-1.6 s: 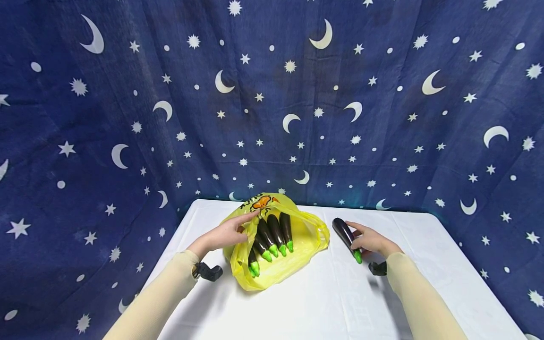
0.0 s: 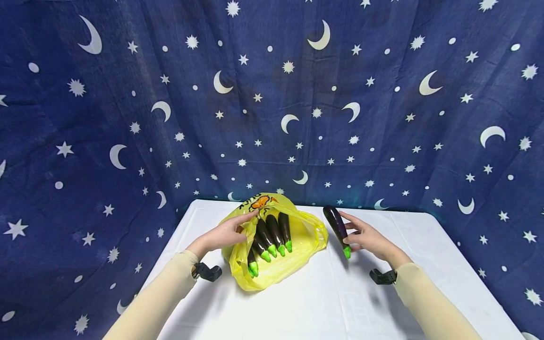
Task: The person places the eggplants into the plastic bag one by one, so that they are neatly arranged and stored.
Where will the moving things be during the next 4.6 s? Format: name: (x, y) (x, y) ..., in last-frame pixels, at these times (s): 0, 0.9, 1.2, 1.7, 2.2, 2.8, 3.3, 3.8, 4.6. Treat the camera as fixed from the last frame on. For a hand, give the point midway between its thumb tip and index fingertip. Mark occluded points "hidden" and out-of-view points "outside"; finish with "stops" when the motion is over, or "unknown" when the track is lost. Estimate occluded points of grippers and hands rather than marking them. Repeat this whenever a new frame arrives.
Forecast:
dark purple eggplant with green stem: (337, 230) (319, 232) (312, 238) (302, 243) (293, 241) (291, 236) (293, 235) stops
right hand: (344, 227) (327, 231) (319, 236) (307, 242) (296, 239) (293, 231) (298, 230) stops

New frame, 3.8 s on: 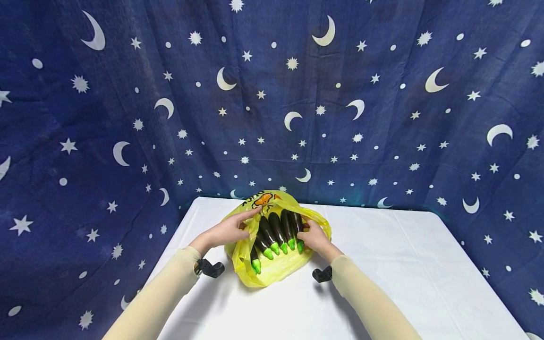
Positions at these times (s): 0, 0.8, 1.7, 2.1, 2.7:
right hand: (302, 227) (303, 227) (303, 230) (307, 233) (320, 235)

